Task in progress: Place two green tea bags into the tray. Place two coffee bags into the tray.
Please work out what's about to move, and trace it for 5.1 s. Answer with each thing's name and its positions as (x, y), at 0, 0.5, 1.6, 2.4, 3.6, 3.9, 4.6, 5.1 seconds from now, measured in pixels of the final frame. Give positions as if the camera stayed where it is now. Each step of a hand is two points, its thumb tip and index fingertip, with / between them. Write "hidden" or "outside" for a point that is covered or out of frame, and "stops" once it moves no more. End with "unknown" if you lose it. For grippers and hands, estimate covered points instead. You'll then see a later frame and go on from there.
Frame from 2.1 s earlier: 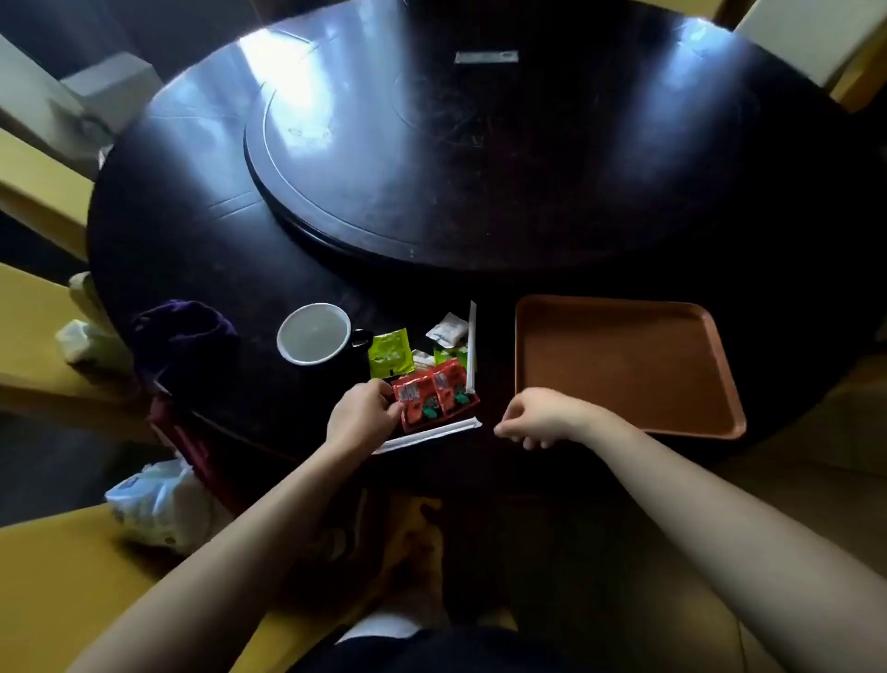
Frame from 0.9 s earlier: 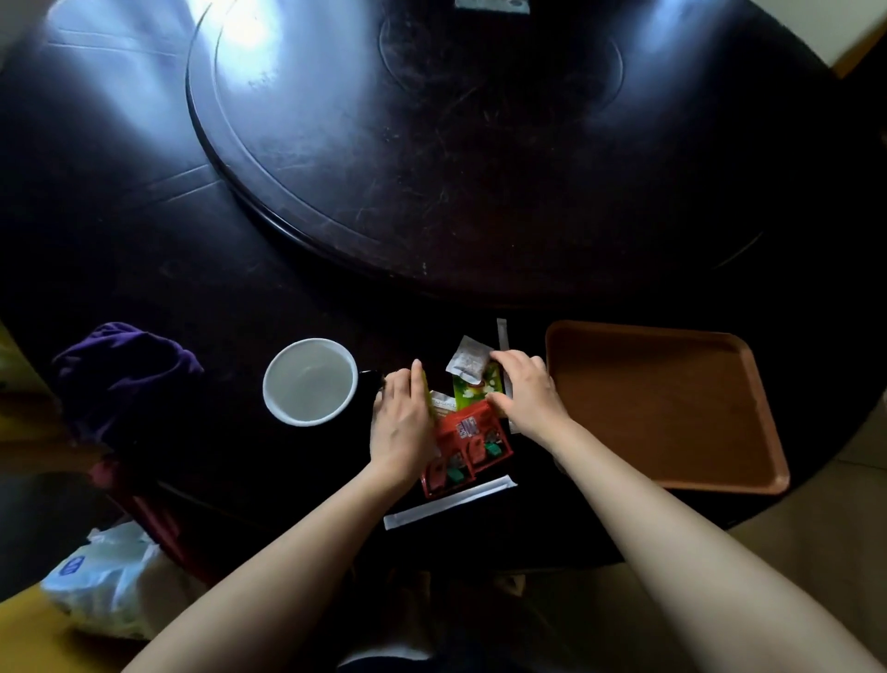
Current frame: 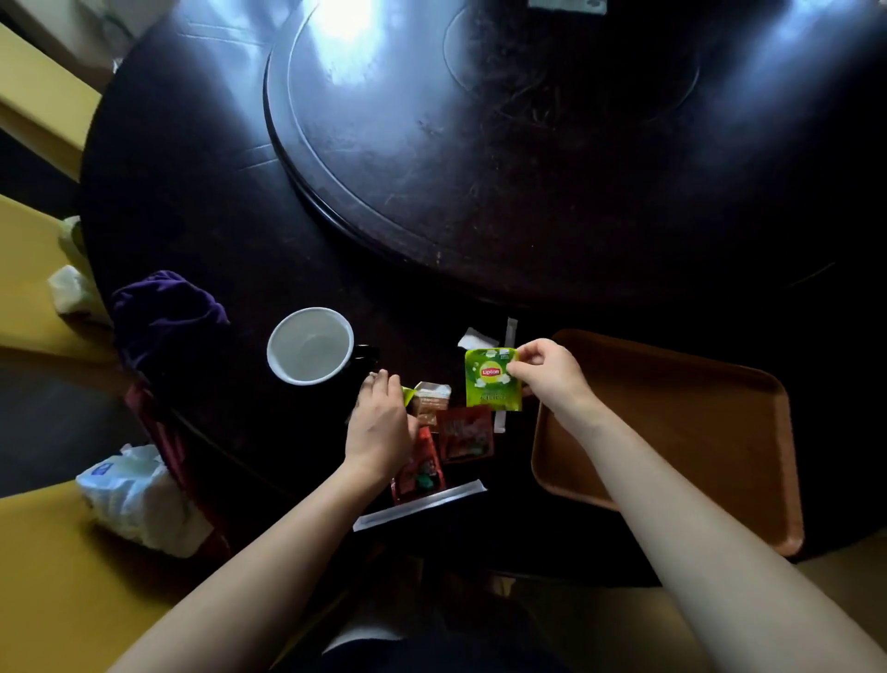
green Lipton tea bag: (492, 379) (591, 385) (578, 374) (603, 378) stops
green Lipton tea bag: (406, 395) (416, 351) (495, 383) (643, 427) (647, 392) (640, 391) (645, 388) (650, 394)
left hand: (403, 413)/(389, 376) (416, 364)/(417, 341) (492, 370)/(502, 366) (621, 426)/(623, 416) (590, 398)/(596, 369) (593, 397)/(598, 368) (601, 402)/(600, 369) (439, 416)/(417, 376)
right hand: (508, 366)/(511, 358) (605, 379)/(608, 369) (578, 386)/(589, 359) (660, 415)/(663, 414) (662, 391)/(682, 384) (626, 406)/(643, 371) (626, 397)/(646, 369) (477, 418)/(489, 388)

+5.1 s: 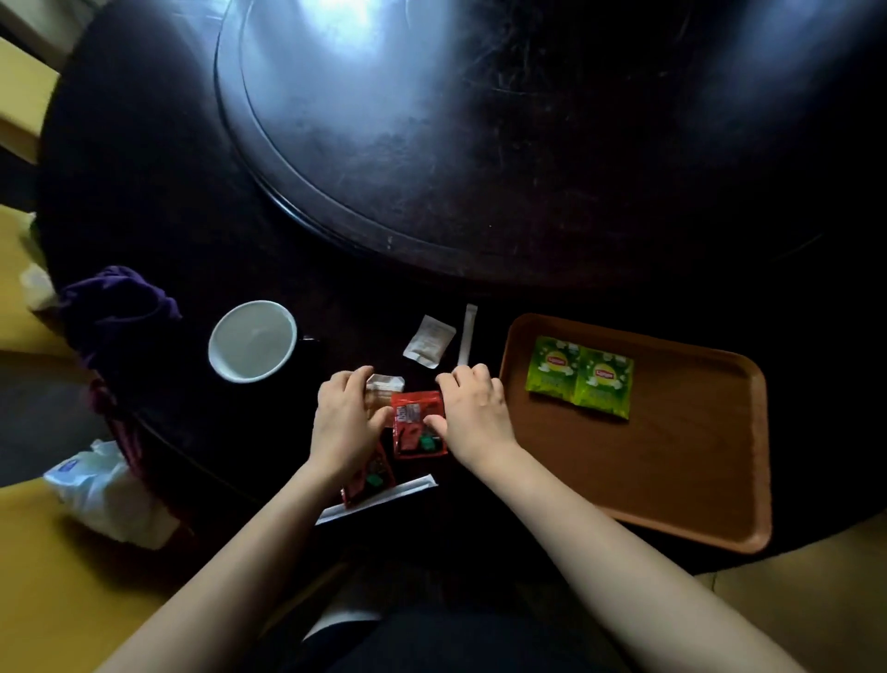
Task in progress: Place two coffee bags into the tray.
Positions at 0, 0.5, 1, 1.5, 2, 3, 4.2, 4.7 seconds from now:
red Nescafe coffee sachet: (419, 423) (413, 426) (467, 404) (534, 420) (680, 435) (675, 403) (656, 389) (656, 389)
red Nescafe coffee sachet: (367, 476) (352, 467) (365, 420) (519, 438) (630, 447) (651, 471) (679, 441) (708, 436)
left hand: (389, 409)/(369, 369) (374, 459)/(352, 415) (383, 408)/(375, 401) (527, 385)/(533, 398) (613, 410)/(614, 406) (630, 439)/(632, 435) (655, 404)/(662, 405) (681, 417)/(690, 413)
right hand: (427, 412)/(442, 379) (429, 407)/(435, 395) (482, 385)/(479, 394) (545, 418)/(536, 407) (688, 437)/(696, 436) (695, 392)/(696, 374) (678, 433)/(679, 432) (701, 447)/(691, 414)

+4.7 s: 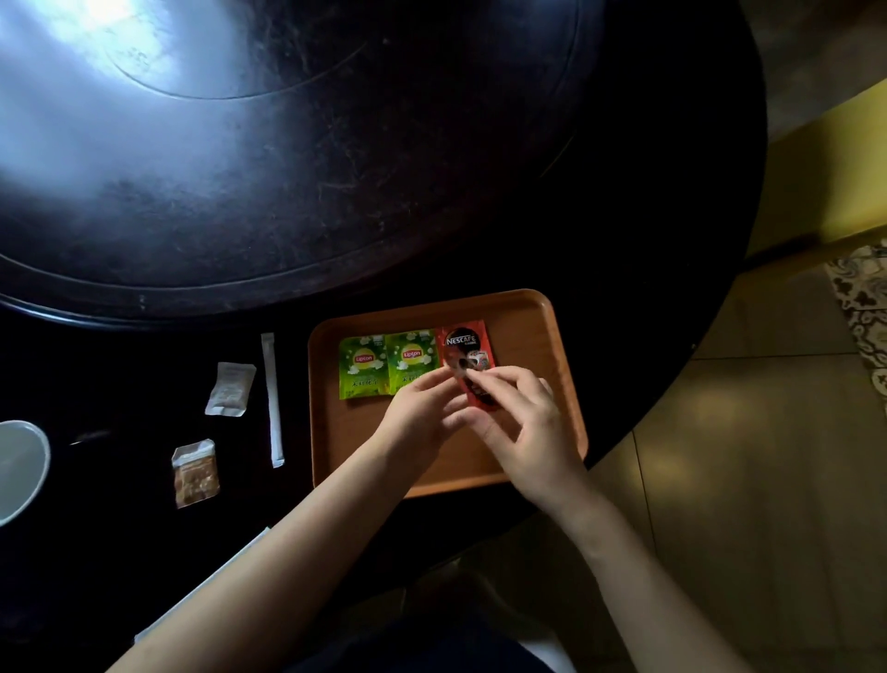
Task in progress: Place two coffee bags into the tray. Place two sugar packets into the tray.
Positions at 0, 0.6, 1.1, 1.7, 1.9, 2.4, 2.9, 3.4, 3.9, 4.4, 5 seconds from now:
red Nescafe coffee sachet: (478, 387) (508, 371) (515, 364) (507, 346) stops
brown sugar packet with white back: (230, 389) (230, 389) (230, 389) (230, 389) (230, 389) (230, 389) (230, 389) (230, 389) (217, 392) (209, 411) (295, 421)
brown sugar packet with white back: (195, 473) (195, 473) (195, 473) (195, 473) (195, 473) (195, 473) (195, 473) (195, 473) (186, 475) (177, 470) (262, 456)
left hand: (469, 373)/(480, 365) (478, 362)/(490, 357) (489, 372)/(484, 368) (472, 366)/(474, 338) (473, 364)/(474, 338) (474, 364)/(475, 339) (452, 357)/(461, 335) (209, 455)/(193, 424) (203, 476)/(195, 450) (193, 450)/(199, 437) (280, 415)/(295, 393)
right hand: (466, 403)/(468, 370) (526, 363)/(526, 348) (515, 374)/(516, 371) (519, 338)/(523, 336) (519, 340)/(538, 326) (499, 356)/(508, 323) (508, 353)/(513, 326) (287, 452)/(293, 442) (219, 395)/(236, 361) (220, 406)/(224, 388) (299, 433)/(293, 398)

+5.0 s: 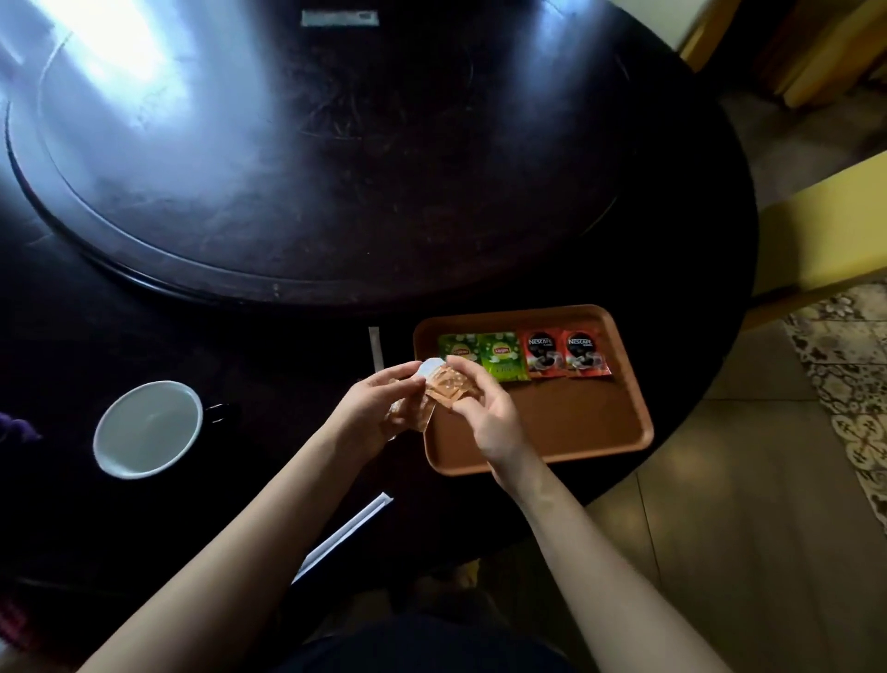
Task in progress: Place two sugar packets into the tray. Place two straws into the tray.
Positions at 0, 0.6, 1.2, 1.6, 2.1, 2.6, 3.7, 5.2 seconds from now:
brown sugar packet with white back: (446, 383) (471, 391) (471, 420) (465, 428) stops
brown sugar packet with white back: (416, 412) (436, 422) (416, 416) (414, 414) (420, 423) (489, 406) (503, 421) (514, 426)
white paper-wrapped straw: (377, 351) (377, 351) (377, 351) (377, 351) (377, 351) (377, 351) (377, 351) (385, 381)
left hand: (424, 382)/(429, 367) (453, 394)/(453, 390) (414, 412)/(423, 387) (418, 411)/(409, 384) (420, 409)/(425, 383) (473, 402)/(477, 397) (476, 436)/(476, 418) (386, 390)/(369, 374)
right hand: (447, 394)/(439, 366) (479, 408)/(477, 406) (479, 409)/(481, 408) (476, 417)/(484, 416) (479, 408)/(491, 408) (493, 416)/(488, 420) (513, 416)/(519, 419) (383, 496)/(378, 471)

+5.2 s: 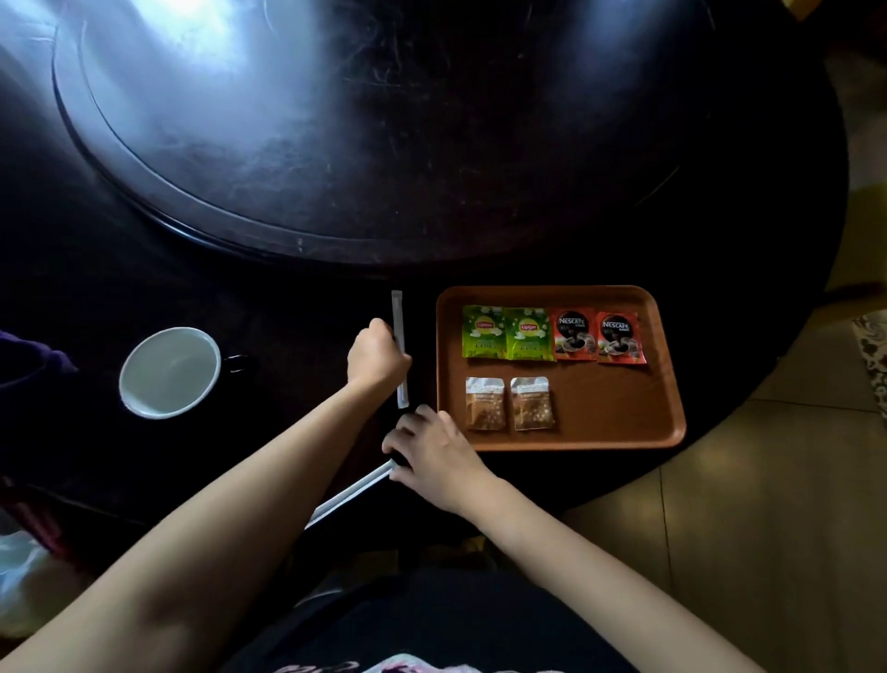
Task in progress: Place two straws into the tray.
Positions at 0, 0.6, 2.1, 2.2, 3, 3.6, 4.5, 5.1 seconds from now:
white paper-wrapped straw: (349, 494) (343, 456) (584, 384) (580, 383) (514, 176) stops
white paper-wrapped straw: (401, 348) (377, 347) (496, 345) (497, 348) (581, 398) (595, 411) (521, 200) (521, 200)
left hand: (404, 357)/(388, 339) (380, 356)/(384, 366) (503, 351)/(520, 361) (506, 352)/(522, 364) (588, 408)/(580, 415) (441, 369)/(422, 351) (443, 376)/(434, 360) (437, 384)/(436, 367)
right hand: (391, 463)/(389, 437) (398, 440)/(396, 437) (660, 383)/(658, 381) (659, 384)/(659, 379) (669, 401)/(669, 401) (660, 412)/(661, 409) (663, 394)/(666, 382) (679, 395)/(677, 382)

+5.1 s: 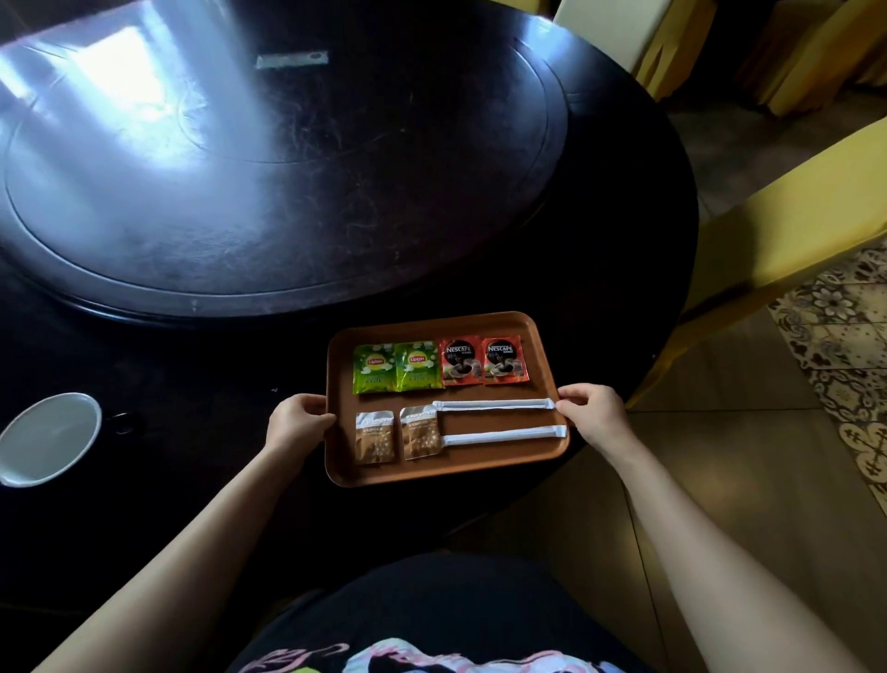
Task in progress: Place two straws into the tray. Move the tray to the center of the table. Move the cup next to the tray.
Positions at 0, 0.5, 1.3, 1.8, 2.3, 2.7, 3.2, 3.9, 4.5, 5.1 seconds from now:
brown rectangular tray: (443, 397) (429, 397) (352, 200) (351, 213) (353, 224) (348, 220) (342, 214) stops
dark cup with white interior: (49, 438) (49, 438) (49, 438) (49, 438) (49, 438) (49, 438) (49, 438) (44, 412) (131, 203) (152, 212)
left hand: (331, 420)/(332, 404) (309, 415)/(311, 398) (243, 222)/(243, 211) (255, 227)/(253, 217) (249, 244)/(258, 225) (197, 259)/(197, 244) (140, 282)/(142, 250) (116, 287)/(114, 251) (107, 284)/(111, 249) (119, 288)/(115, 251)
right hand: (559, 401)/(560, 389) (557, 410)/(558, 393) (462, 196)/(461, 191) (446, 212)/(444, 210) (448, 221)/(443, 223) (410, 212)/(413, 197) (139, 387)/(144, 370) (124, 403)/(124, 392) (197, 225)/(197, 216) (211, 219)/(210, 212)

